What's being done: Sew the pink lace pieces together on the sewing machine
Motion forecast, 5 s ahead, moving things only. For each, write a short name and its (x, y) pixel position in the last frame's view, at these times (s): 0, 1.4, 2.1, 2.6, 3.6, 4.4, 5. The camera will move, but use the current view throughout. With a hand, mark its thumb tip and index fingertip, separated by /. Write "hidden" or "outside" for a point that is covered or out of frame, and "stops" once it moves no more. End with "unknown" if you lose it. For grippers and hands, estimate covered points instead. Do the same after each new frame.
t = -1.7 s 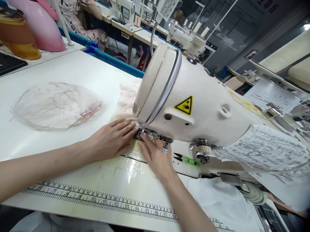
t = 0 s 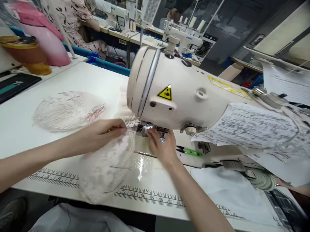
pale pink lace piece: (106, 164) (128, 153) (129, 140) (129, 142) (129, 133) (127, 129) (127, 126)
left hand: (126, 127)/(121, 133) (137, 143)/(142, 134) unknown
right hand: (150, 132)/(148, 131) (149, 140)/(142, 132) (144, 148)/(139, 149) (148, 149)/(143, 151) (139, 147)/(136, 147) (141, 144)/(136, 146) (137, 141)/(133, 145)

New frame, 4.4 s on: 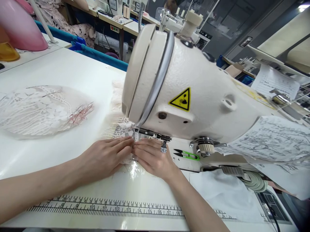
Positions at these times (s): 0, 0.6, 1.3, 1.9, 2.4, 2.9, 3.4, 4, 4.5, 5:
pale pink lace piece: (121, 133) (120, 129) (121, 127) (119, 126) (119, 127) (118, 123) stops
left hand: (127, 155)/(132, 149) (113, 146)/(128, 142) (124, 148)/(134, 138) (128, 147)/(135, 137) (127, 145)/(134, 142) (125, 142)/(128, 140) (119, 141)/(131, 142) (116, 140)/(123, 149) (120, 140)/(125, 146) (117, 146)/(134, 139)
right hand: (137, 151)/(132, 153) (133, 147)/(127, 151) (136, 145)/(130, 146) (142, 141)/(137, 141) (141, 139)/(136, 139) (136, 141)/(131, 145) (130, 145)/(127, 148) (126, 148)/(126, 149) (130, 146)/(127, 149) (132, 147)/(127, 151)

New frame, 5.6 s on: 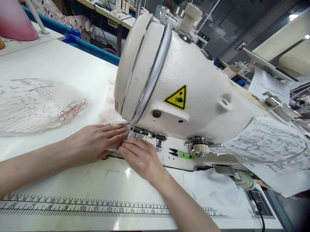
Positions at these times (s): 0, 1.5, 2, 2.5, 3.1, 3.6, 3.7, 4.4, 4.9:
left hand: (111, 144)/(128, 137) (121, 147)/(129, 133) (112, 142)/(129, 137) (109, 139)/(128, 135) (115, 144)/(130, 134) (122, 145)/(129, 134) (122, 145)/(129, 134) (125, 143)/(130, 133) (123, 144)/(129, 133)
right hand: (125, 147)/(119, 151) (138, 142)/(133, 140) (127, 147)/(127, 144) (125, 148)/(127, 141) (127, 148)/(127, 143) (128, 147)/(128, 141) (129, 146)/(129, 139) (134, 141)/(134, 133) (131, 142)/(131, 135)

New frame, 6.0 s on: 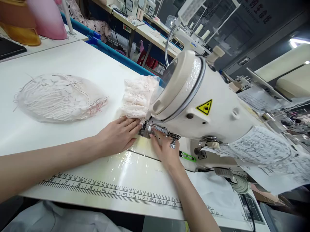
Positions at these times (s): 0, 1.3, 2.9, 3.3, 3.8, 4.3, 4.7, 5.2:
pale pink lace piece: (131, 114) (123, 111) (112, 137) (112, 136) (91, 158) (56, 194) (54, 193) (61, 191)
green thread snips: (187, 157) (176, 151) (129, 136) (130, 136) (128, 133) (117, 158) (115, 169) (105, 174)
left hand: (137, 137)/(141, 125) (121, 124)/(125, 125) (121, 139)/(123, 136) (121, 140)/(123, 138) unknown
right hand: (152, 134)/(153, 132) (185, 161)/(174, 147) (138, 145)/(132, 131) (135, 145)/(131, 131) (121, 134)/(123, 127) (112, 161)/(111, 149) (118, 169)/(118, 162) (120, 177)/(111, 170)

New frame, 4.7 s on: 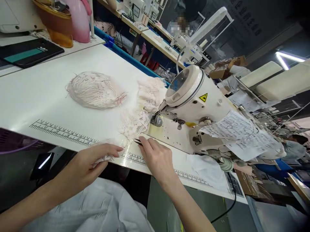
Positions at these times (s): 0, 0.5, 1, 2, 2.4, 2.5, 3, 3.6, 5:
pale pink lace piece: (106, 151) (109, 150) (110, 150) (117, 176) (125, 199) (130, 200) (142, 202) (143, 201) (140, 202)
green thread snips: (139, 142) (132, 146) (132, 147) (145, 177) (153, 187) (154, 188) (154, 187) (153, 189) (150, 192)
left hand: (107, 157)/(118, 155) (106, 161)/(119, 163) (106, 162)/(118, 165) (106, 169)/(109, 178) (130, 198)/(134, 178) (138, 197)/(138, 186) (147, 183)/(146, 183) (145, 182)/(144, 182) (145, 187)/(145, 187)
right hand: (142, 143)/(141, 138) (143, 148)/(136, 145) (142, 150)/(135, 142) (131, 175)/(132, 165) (136, 188)/(142, 190) (137, 189)/(143, 192) (153, 191)/(149, 177) (155, 192)/(148, 177) (151, 194)/(142, 185)

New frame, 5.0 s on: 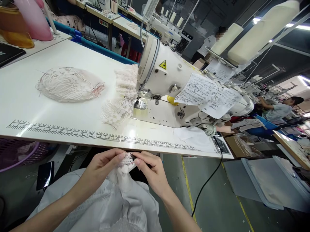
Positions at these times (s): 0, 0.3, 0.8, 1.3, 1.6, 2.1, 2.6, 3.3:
pale pink lace piece: (125, 166) (125, 166) (121, 163) (124, 168) (122, 164) (131, 162) (134, 156) (133, 173)
green thread snips: (134, 157) (133, 157) (141, 158) (149, 141) (159, 154) (145, 190) (145, 178) (155, 176)
left hand: (127, 153)/(131, 156) (127, 153)/(132, 158) (122, 146)/(126, 155) (115, 155)/(127, 160) (115, 153)/(126, 144) (124, 153)/(139, 146) (128, 158)/(136, 146) (129, 170)/(118, 146)
right hand: (135, 158)/(127, 154) (134, 157)/(127, 155) (128, 157)/(130, 157) (137, 138)/(138, 142) (152, 146)/(144, 144) (129, 182)/(127, 177) (129, 172)/(129, 176) (142, 170)/(142, 176)

